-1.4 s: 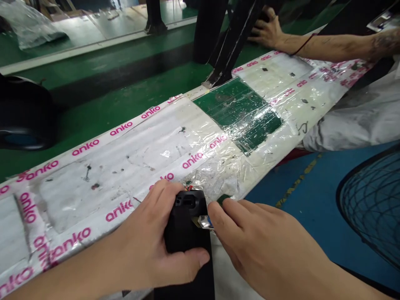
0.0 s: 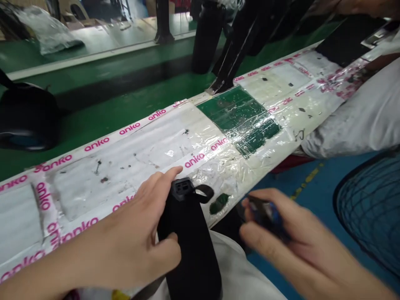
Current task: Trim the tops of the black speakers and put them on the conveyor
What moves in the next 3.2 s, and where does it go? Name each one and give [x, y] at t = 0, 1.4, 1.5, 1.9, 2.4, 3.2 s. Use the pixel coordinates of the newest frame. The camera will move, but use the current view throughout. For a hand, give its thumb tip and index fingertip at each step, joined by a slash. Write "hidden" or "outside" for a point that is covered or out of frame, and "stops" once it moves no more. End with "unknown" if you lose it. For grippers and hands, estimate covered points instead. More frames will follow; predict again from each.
blue utility knife: [266, 217] [222, 219] [219, 219] [214, 212] [210, 212] [228, 202]
black speaker: [189, 240] [176, 227] [177, 227] [180, 221] [183, 219] [187, 231]
left hand: [180, 229]/[180, 170] [181, 229]/[177, 197] [181, 231]/[180, 197] [183, 231]/[185, 193] [185, 230]/[184, 197] [197, 222]/[187, 203]

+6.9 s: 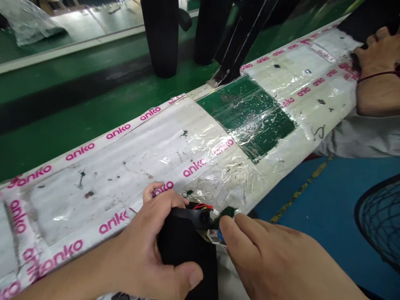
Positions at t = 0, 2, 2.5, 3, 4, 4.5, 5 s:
blue utility knife: [220, 236] hidden hidden [257, 226] [254, 226] [223, 231] [213, 233]
black speaker: [189, 253] outside stops
black speaker: [162, 35] [162, 35] [146, 72] [184, 261] [199, 231] [179, 251] [183, 248]
left hand: [203, 267]/[188, 221] [77, 18]/outside [124, 24]/[117, 15] unknown

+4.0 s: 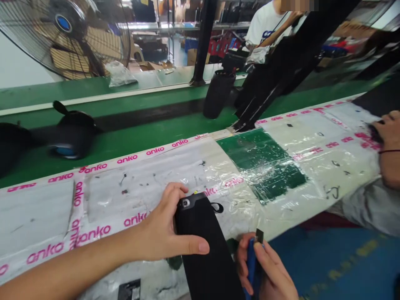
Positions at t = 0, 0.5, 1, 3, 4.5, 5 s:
blue utility knife: [254, 260] [224, 248] [216, 248] hidden [216, 259] hidden
black speaker: [203, 248] [184, 256] [188, 253] [188, 272] [185, 265] [187, 265]
left hand: [208, 245]/[191, 203] [199, 278]/[189, 225] [198, 269]/[187, 225] [203, 278]/[196, 236] [195, 272]/[189, 233] [197, 271]/[186, 231]
right hand: [252, 237]/[238, 245] [235, 255]/[217, 235] [233, 253]/[212, 234] unknown

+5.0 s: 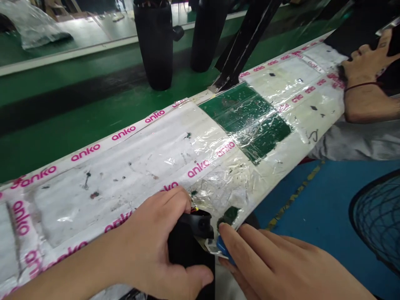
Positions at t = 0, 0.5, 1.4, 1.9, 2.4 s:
blue utility knife: hidden hidden [232, 240] [223, 229] [266, 269]
black speaker: [191, 257] [191, 256] [192, 275] [194, 276] [201, 274]
left hand: [205, 268]/[183, 227] [203, 269]/[182, 232] [206, 261]/[189, 230] [210, 264]/[193, 234] [187, 261]/[180, 211]

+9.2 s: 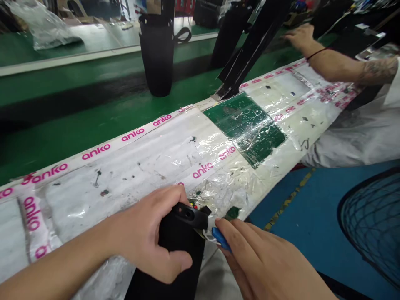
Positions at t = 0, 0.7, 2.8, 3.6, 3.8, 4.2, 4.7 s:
blue utility knife: [220, 238] [248, 226] [237, 241] [233, 253] [230, 239] [222, 231] [220, 231]
black speaker: [175, 254] [184, 258] [193, 251] [189, 254] [191, 251] [190, 246] [190, 243]
left hand: [181, 258]/[182, 219] [193, 252]/[184, 224] [183, 240]/[190, 202] [196, 258]/[180, 223] [205, 266]/[179, 216] [207, 265]/[181, 212] [197, 258]/[182, 215]
right hand: [237, 244]/[213, 225] [253, 232]/[237, 236] [201, 271]/[208, 229] [225, 253]/[214, 229] [232, 241]/[215, 222] [228, 236]/[213, 217] [255, 246]/[217, 220]

